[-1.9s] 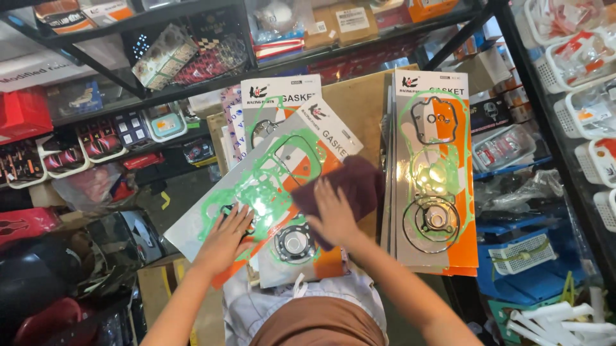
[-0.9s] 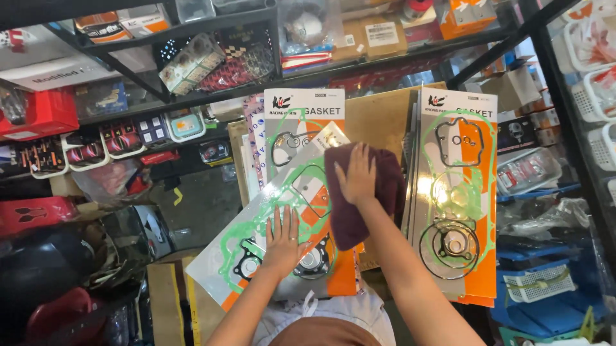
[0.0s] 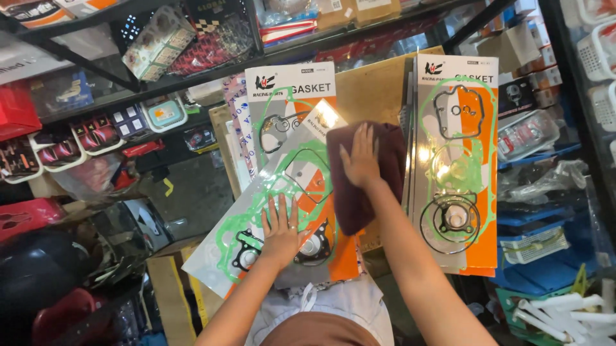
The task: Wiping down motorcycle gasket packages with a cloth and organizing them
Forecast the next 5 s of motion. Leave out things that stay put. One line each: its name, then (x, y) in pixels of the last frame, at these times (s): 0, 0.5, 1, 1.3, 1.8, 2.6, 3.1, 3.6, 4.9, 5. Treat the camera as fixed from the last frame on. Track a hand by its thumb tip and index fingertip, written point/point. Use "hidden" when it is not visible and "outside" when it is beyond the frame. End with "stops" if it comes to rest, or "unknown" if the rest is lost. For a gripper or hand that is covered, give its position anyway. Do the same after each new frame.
maroon cloth: (365, 171) (355, 180) (345, 155) (333, 158) (348, 159) (360, 171) (340, 178) (346, 188) (316, 172) (318, 170)
gasket package with green gaskets: (275, 199) (278, 203) (279, 205) (279, 206) (279, 207) (279, 203) (280, 201) (281, 203) (283, 208) (283, 209)
left hand: (306, 231)/(294, 201) (307, 231)/(295, 202) (312, 234)/(292, 203) (312, 234)/(290, 203) (312, 232)/(291, 202) (309, 229)/(299, 202) (309, 228)/(296, 198) (308, 228)/(304, 196) (310, 231)/(304, 210) (311, 230)/(304, 207)
right hand: (341, 150)/(358, 131) (320, 178)/(332, 149) (296, 143)/(316, 115) (283, 163)/(294, 133) (316, 145)/(331, 120) (325, 176)/(336, 151) (298, 205)/(301, 174) (315, 222)/(314, 192) (281, 198)/(270, 170) (284, 191)/(275, 163)

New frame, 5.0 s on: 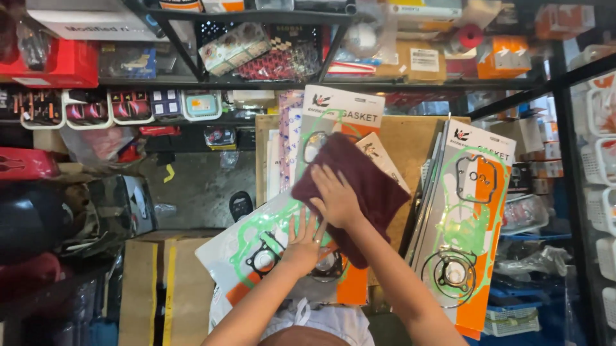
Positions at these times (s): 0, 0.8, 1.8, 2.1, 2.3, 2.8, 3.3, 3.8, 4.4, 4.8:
maroon cloth: (350, 192) (371, 205) (361, 212) (352, 193) (361, 215) (356, 209) (355, 200) (358, 213) (355, 196) (356, 222)
left hand: (325, 247)/(324, 223) (326, 245)/(326, 213) (304, 249)/(284, 208) (307, 248)/(282, 210) (306, 247)/(282, 208) (303, 249)/(281, 209) (306, 252)/(283, 207) (304, 253)/(286, 209) (310, 254)/(287, 209) (300, 254)/(285, 208)
right hand: (311, 202)/(313, 173) (331, 201)/(344, 176) (311, 248)/(316, 216) (301, 213)/(308, 186) (316, 251)/(321, 221) (303, 243)/(309, 213) (293, 220)/(300, 191) (307, 236)/(312, 208) (310, 204)/(312, 178) (322, 263)/(315, 233)

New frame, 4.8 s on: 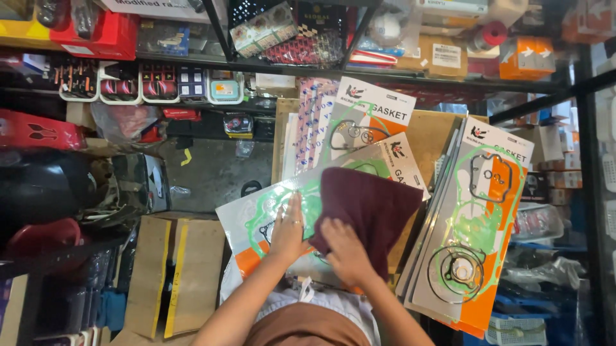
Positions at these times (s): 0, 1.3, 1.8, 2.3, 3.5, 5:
maroon cloth: (366, 213) (373, 221) (375, 219) (353, 207) (401, 229) (366, 207)
gasket package with green gaskets: (324, 205) (325, 207) (324, 199) (332, 198) (347, 193) (356, 170)
left hand: (309, 243)/(297, 196) (264, 228)/(251, 201) (237, 236)/(238, 233) (247, 240)/(240, 241) (273, 227)/(265, 229) (305, 254)/(288, 220)
right hand: (331, 252)/(325, 223) (344, 255)/(353, 226) (326, 247)/(348, 218) (299, 240)/(299, 204) (378, 228)/(390, 212) (327, 219)/(336, 192)

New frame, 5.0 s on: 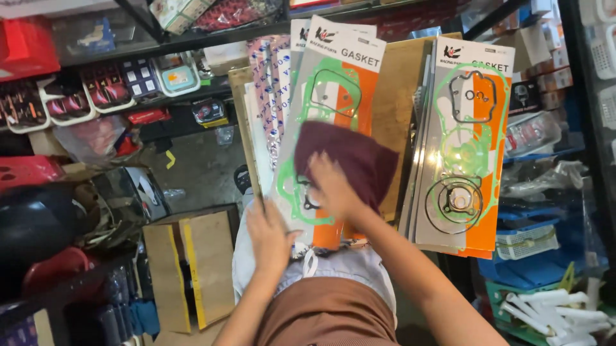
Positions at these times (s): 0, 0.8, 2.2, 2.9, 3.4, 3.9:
maroon cloth: (346, 167) (352, 187) (313, 183) (288, 196) (349, 220) (383, 210)
gasket package with green gaskets: (325, 133) (322, 132) (312, 129) (315, 132) (314, 132) (313, 138)
left hand: (297, 230)/(271, 202) (312, 239)/(297, 211) (291, 244)/(262, 204) (249, 242)/(213, 223) (266, 225)/(256, 234) (264, 224)/(244, 234)
right hand: (311, 189)/(312, 160) (335, 224)/(330, 199) (319, 240)/(305, 220) (278, 240)/(284, 229) (386, 196)/(364, 200) (429, 211)/(426, 201)

